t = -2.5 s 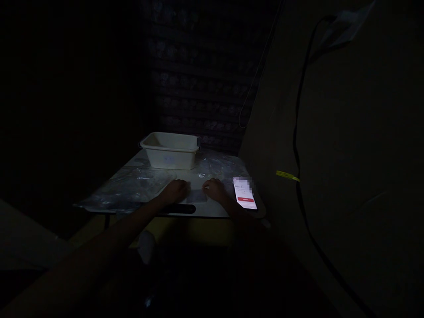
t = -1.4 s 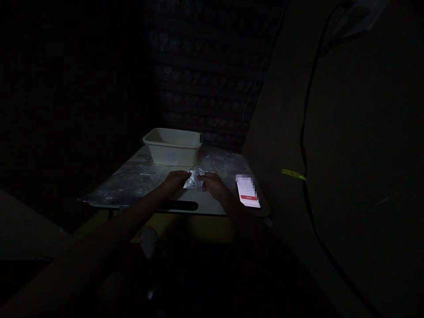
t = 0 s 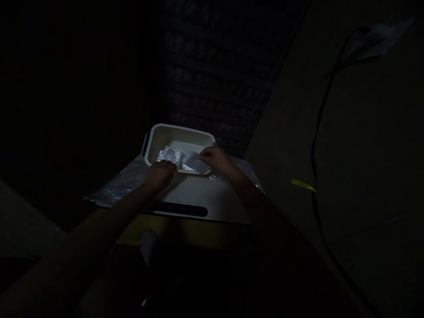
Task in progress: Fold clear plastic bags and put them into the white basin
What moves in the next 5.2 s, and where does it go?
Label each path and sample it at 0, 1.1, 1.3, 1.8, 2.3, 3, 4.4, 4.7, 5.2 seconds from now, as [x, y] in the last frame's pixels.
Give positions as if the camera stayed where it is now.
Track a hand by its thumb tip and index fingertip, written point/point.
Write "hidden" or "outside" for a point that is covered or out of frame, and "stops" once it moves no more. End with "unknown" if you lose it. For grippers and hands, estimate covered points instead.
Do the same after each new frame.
clear plastic bag: hidden hidden hidden [225, 171] [221, 167] [226, 178] [217, 181] [215, 184] [202, 180]
left hand: [171, 173]/[173, 171] [174, 165]/[178, 157] [177, 164]/[181, 150] [184, 162]/[183, 144] [190, 176]/[194, 163] [215, 174]/[213, 171] [201, 172]/[198, 175] [197, 176]/[195, 178] [179, 172]/[183, 170]
right hand: [200, 159]/[197, 160] [225, 162]/[219, 159] [237, 169]/[232, 166] [231, 179]/[229, 177] [217, 161]/[214, 163] [224, 170]/[221, 169] [240, 166]/[238, 169] [236, 165]/[234, 170] [223, 192]/[217, 190]

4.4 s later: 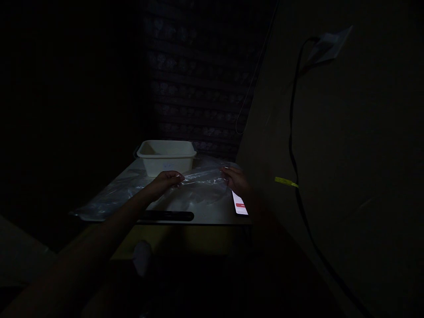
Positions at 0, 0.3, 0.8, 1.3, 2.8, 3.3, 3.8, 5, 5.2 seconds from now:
clear plastic bag: [202, 185] [201, 188] [188, 186] [189, 194] [198, 201] [199, 200] [197, 200] [193, 203] [192, 203]
left hand: [185, 178]/[183, 182] [183, 182]/[182, 184] [166, 180]/[170, 178] [164, 192]/[172, 185] [197, 224]/[202, 209] [200, 226]/[206, 209] [203, 232]/[209, 216] [198, 243]/[214, 218] [196, 245]/[209, 212]
right hand: [222, 169]/[222, 171] [219, 168]/[218, 173] [208, 195]/[203, 194] [211, 205]/[203, 205] [217, 200]/[215, 202] [224, 191]/[220, 189] [220, 190]/[216, 185] [203, 188]/[200, 190] [204, 192]/[197, 188]

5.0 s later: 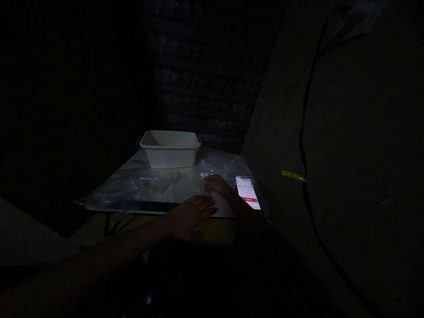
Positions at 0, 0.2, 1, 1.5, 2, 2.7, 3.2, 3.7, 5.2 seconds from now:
left hand: [201, 235]/[217, 211] [198, 237]/[212, 205] [190, 190]/[187, 189] [182, 193]/[182, 183] [185, 203]/[191, 189] [189, 209]/[190, 190] [189, 209]/[188, 190] [185, 215]/[188, 189] [181, 187]/[185, 191]
right hand: [206, 180]/[203, 183] [207, 184]/[200, 180] [200, 191]/[197, 181] [203, 196]/[200, 185] [204, 193]/[200, 182] [191, 194]/[190, 186] [192, 194]/[191, 184] [199, 189]/[197, 180] [219, 201]/[212, 202]

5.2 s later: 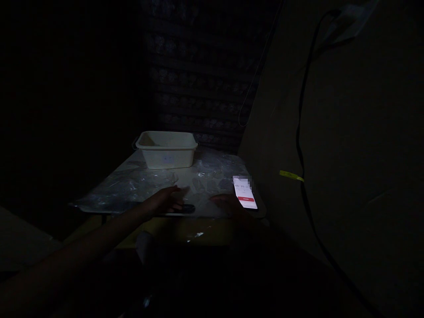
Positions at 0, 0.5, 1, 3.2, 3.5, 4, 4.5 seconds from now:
clear plastic bag: [199, 202] [203, 200] [208, 201] [194, 198] [194, 196] [196, 191] [197, 191]
left hand: [179, 188]/[183, 191] [181, 179]/[191, 185] [181, 167]/[185, 162] [177, 196]/[178, 199] [177, 192]/[177, 201] [178, 192]/[177, 192] [181, 199]/[180, 192]
right hand: [217, 201]/[210, 202] [221, 197]/[214, 199] [217, 204]/[212, 204] [211, 199]/[208, 196] [212, 200]/[210, 197] [215, 195]/[213, 190] [216, 197]/[218, 187]

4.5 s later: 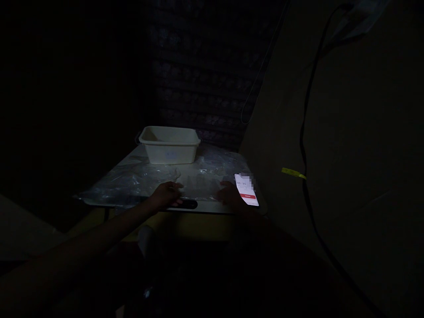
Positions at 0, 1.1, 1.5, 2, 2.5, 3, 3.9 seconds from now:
left hand: [183, 194]/[182, 188] [200, 194]/[201, 185] [193, 192]/[191, 181] [199, 194]/[196, 182] [198, 193]/[192, 180] [201, 204]/[201, 204] [184, 170]/[190, 173]
right hand: [218, 194]/[220, 184] [202, 191]/[201, 181] [204, 191]/[208, 180] [199, 191]/[200, 182] [205, 190]/[206, 180] unknown

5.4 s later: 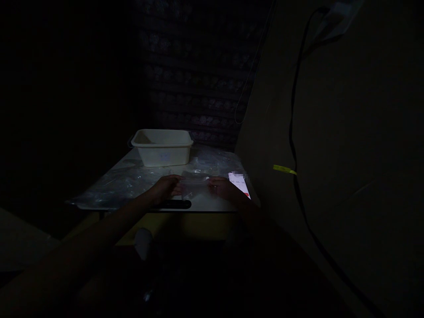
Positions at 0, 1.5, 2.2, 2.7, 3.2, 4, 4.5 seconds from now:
left hand: [180, 183]/[183, 179] [192, 201]/[189, 185] [196, 205]/[190, 188] unknown
right hand: [210, 183]/[209, 180] [192, 189]/[190, 180] [193, 196]/[195, 184] [206, 193]/[210, 184] [207, 183]/[206, 185] [205, 168]/[209, 165] [194, 181]/[198, 184]

